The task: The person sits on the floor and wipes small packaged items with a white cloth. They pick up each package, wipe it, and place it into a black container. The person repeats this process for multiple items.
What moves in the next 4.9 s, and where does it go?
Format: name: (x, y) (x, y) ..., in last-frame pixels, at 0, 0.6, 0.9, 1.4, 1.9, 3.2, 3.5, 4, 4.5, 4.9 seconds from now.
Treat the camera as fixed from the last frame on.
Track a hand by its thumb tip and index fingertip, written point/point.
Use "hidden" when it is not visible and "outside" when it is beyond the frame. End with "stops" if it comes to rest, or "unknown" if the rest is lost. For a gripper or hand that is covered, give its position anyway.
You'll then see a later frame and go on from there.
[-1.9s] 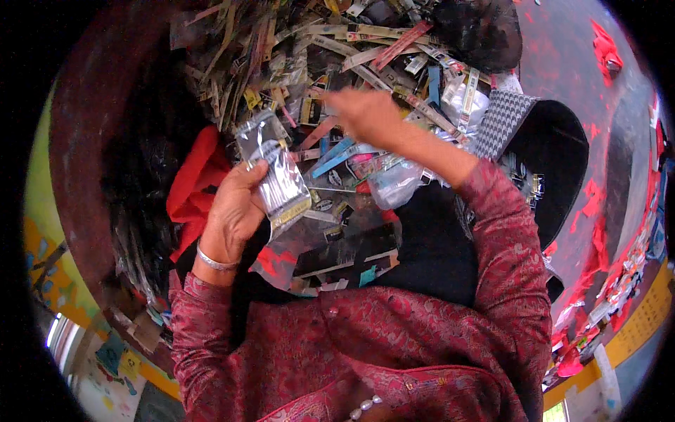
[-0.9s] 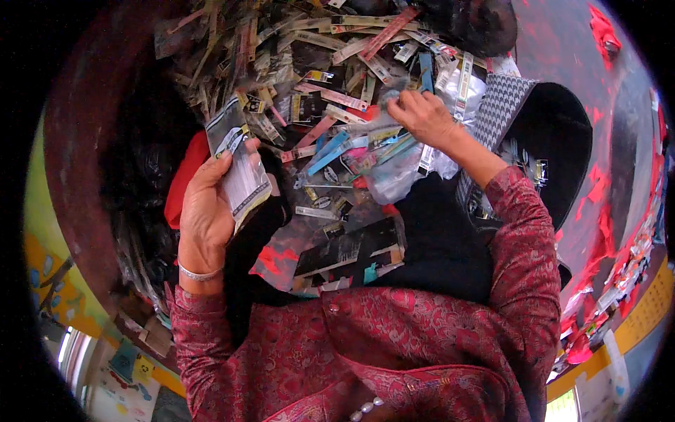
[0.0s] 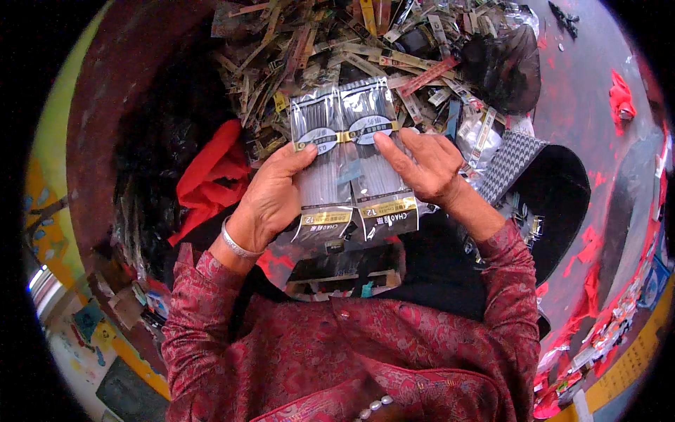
clear packet of black pen refills: (320, 164) (330, 157) (293, 90) (242, 158) (240, 116) (310, 172) (359, 255) (356, 274) (351, 239) (327, 258)
clear packet of black pen refills: (378, 156) (378, 139) (321, 52) (250, 88) (261, 72) (357, 122) (371, 132) (392, 148) (410, 162) (381, 270)
white cloth: hidden hidden (425, 240) (379, 262) (399, 260) (336, 227) (318, 228) (339, 174) (369, 203) (495, 133)
left hand: (315, 146)/(333, 136) (320, 143)/(323, 92) (287, 113)/(250, 34) (152, 181)/(199, 102) (189, 126)/(256, 22) (307, 166)/(351, 148) (359, 238)/(401, 187) (363, 268)/(399, 224) (354, 238)/(386, 184) (328, 267)/(370, 205)
right hand: (401, 160)/(380, 136) (401, 138)/(376, 84) (427, 164)/(414, 140) (371, 197)/(376, 165) (377, 185)/(359, 178) (357, 249)/(377, 197) (322, 229)/(352, 164) (372, 171)/(376, 152) (390, 192)/(404, 179) (549, 118)/(546, 108)

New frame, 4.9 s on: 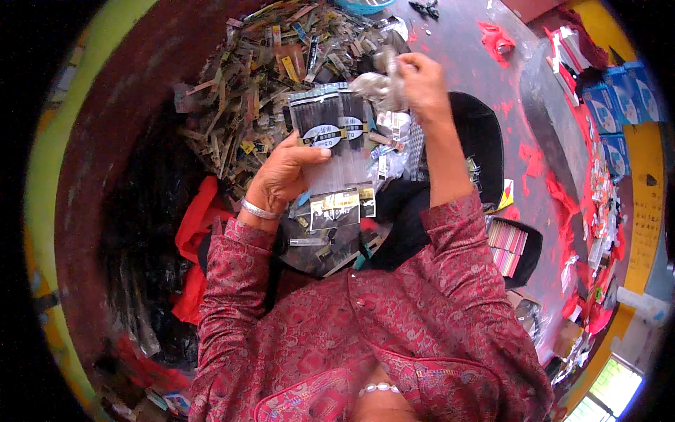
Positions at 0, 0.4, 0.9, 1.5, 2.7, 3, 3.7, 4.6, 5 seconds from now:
clear packet of black pen refills: (327, 158) (324, 173) (313, 156) (331, 156) (324, 167) (314, 143) (265, 116) (261, 114) (271, 117)
clear packet of black pen refills: (356, 150) (358, 170) (360, 150) (351, 139) (323, 192) (332, 128) (260, 90) (298, 78) (340, 58)
white cloth: (381, 84) (337, 115) (373, 94) (381, 78) (304, 146) (380, 86) (363, 126) (352, 150) (388, 122)
left hand: (330, 152)/(337, 124) (321, 166)/(337, 131) (307, 142)/(338, 114) (338, 158)/(341, 134) (324, 151)/(327, 128) (323, 141)/(325, 120) (247, 106)/(258, 93) (251, 98)/(270, 81) (264, 103)/(277, 79)
right hand: (399, 63)/(398, 61) (334, 102)/(341, 84) (375, 71)/(376, 69) (394, 61)/(404, 53) (311, 137)/(310, 121) (386, 72)/(388, 67) (352, 110)/(353, 115) (333, 117)/(326, 116) (380, 88)/(372, 81)

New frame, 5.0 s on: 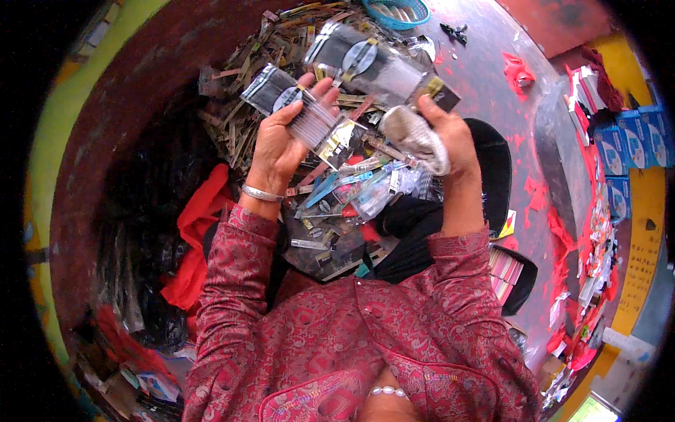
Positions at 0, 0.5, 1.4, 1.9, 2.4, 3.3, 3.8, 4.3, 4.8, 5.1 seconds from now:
clear packet of black pen refills: (303, 114) (313, 131) (310, 131) (286, 124) (262, 117) (302, 142) (330, 161) (323, 177) (322, 145) (285, 105)
clear packet of black pen refills: (380, 70) (333, 110) (323, 108) (310, 118) (278, 107) (345, 163) (349, 155) (356, 136) (377, 65) (311, 132)
white cloth: (415, 138) (377, 159) (400, 115) (361, 132) (378, 130) (337, 144) (419, 110) (418, 129) (406, 111) (332, 162)
left hand: (300, 99)/(314, 78) (307, 97)/(324, 88) (290, 100)/(312, 92) (305, 104)/(322, 97) (277, 95)/(287, 83) (350, 156)/(360, 142) (350, 164)/(370, 151) (326, 123)/(353, 136) (299, 106)/(344, 117) (289, 102)/(334, 107)
right hand: (413, 105)/(405, 97) (377, 118)/(363, 127) (408, 94)/(413, 94) (362, 109)/(369, 107) (383, 120)/(388, 114) (339, 132)/(341, 122) (423, 79)/(411, 97) (401, 91)/(392, 95) (422, 84)/(427, 84) (337, 176)/(320, 163)

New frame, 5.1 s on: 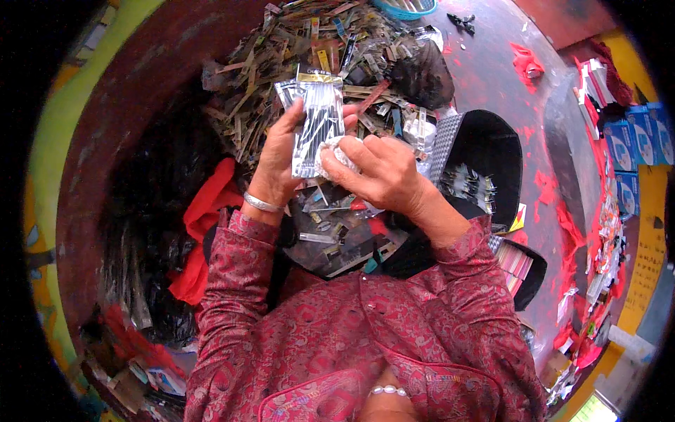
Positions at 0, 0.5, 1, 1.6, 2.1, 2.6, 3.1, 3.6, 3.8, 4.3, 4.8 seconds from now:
clear packet of black pen refills: (289, 97) (306, 104) (333, 121) (329, 118) (325, 116) (318, 190) (327, 155) (332, 155) (335, 161) (330, 167) (330, 166)
clear packet of black pen refills: (317, 124) (335, 125) (358, 145) (307, 112) (349, 140) (357, 157) (530, 158) (478, 167) (454, 171) (441, 169) (441, 168)
white cloth: (340, 156) (371, 125) (396, 84) (338, 171) (425, 122) (419, 154) (533, 192) (493, 186) (465, 180) (455, 176) hidden
left hand: (293, 94)/(340, 98) (321, 107)/(355, 116) (352, 127)/(376, 138) (290, 97)/(323, 84) (334, 114)/(359, 131) (328, 133)/(340, 152) (329, 127)/(340, 144) (332, 129)/(342, 146) (337, 139)/(343, 153) (332, 145)/(338, 161) (330, 143)/(340, 158)
right hand: (345, 170)/(326, 157) (368, 120)/(367, 104) (400, 73)/(405, 67) (342, 171)/(344, 166) (410, 110)/(408, 70) (401, 124)/(391, 106) (539, 171)/(537, 168) (489, 169)/(486, 168) (461, 169)/(462, 167) (459, 165)/(460, 164) (451, 171)/(448, 162)

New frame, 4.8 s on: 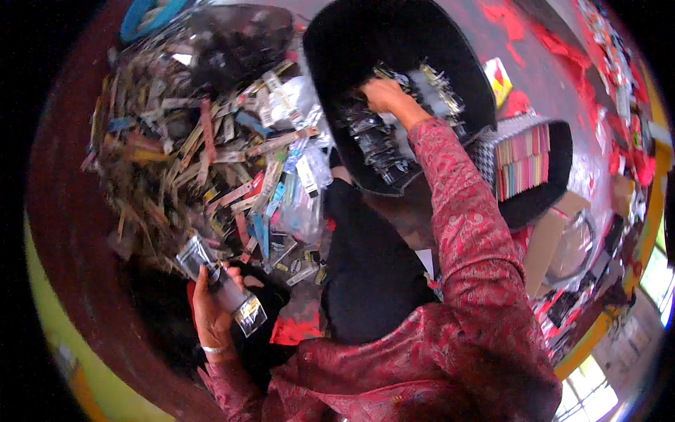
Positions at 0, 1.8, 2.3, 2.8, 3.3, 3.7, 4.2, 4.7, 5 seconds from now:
clear packet of black pen refills: (220, 285) (150, 311) (158, 338) (216, 361) (227, 364) (238, 353) (217, 353) (180, 314) (153, 320)
white cloth: hidden (215, 379) (235, 350) (250, 343) (216, 271) (216, 363) (184, 357) (173, 277) (175, 341)
left hand: (202, 265)/(222, 264) (125, 323)/(112, 294) (126, 354)/(113, 312) (191, 382)/(196, 343) (216, 366)/(218, 333) (220, 345)/(208, 310) (200, 354)/(190, 317) (153, 318)/(160, 287) (153, 319)/(151, 312)
right hand: (372, 100)/(363, 91) (168, 378)/(183, 352) (187, 342)/(197, 328) (198, 334)/(222, 320) (159, 263)/(180, 251) (175, 354)/(174, 343) (156, 355)/(160, 340) (113, 271)/(139, 248) (174, 347)/(164, 329)

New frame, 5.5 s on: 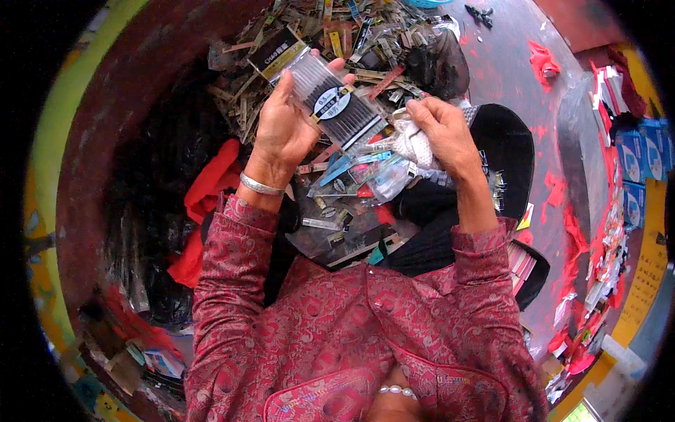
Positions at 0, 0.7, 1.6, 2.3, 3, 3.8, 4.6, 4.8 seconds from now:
clear packet of black pen refills: (319, 90) (314, 73) (325, 104) (359, 132) (328, 102) (331, 160) (356, 120) (356, 117)
white cloth: (413, 138) hidden (331, 176) (377, 101) (371, 127) hidden (366, 168) (425, 125)
left hand: (288, 68)/(322, 55) (289, 62)/(316, 61) (308, 73)/(351, 66) (343, 100)/(376, 107) (323, 74)/(351, 70) (328, 112)/(350, 112) (337, 92)/(374, 93) (329, 82)/(370, 79)
right hand: (406, 110)/(407, 121) (349, 128)/(361, 125) (337, 162)/(341, 155) (386, 83)/(396, 82) (373, 104)/(380, 108) (351, 115)/(361, 106) (354, 131)/(362, 135) (424, 82)/(415, 98)

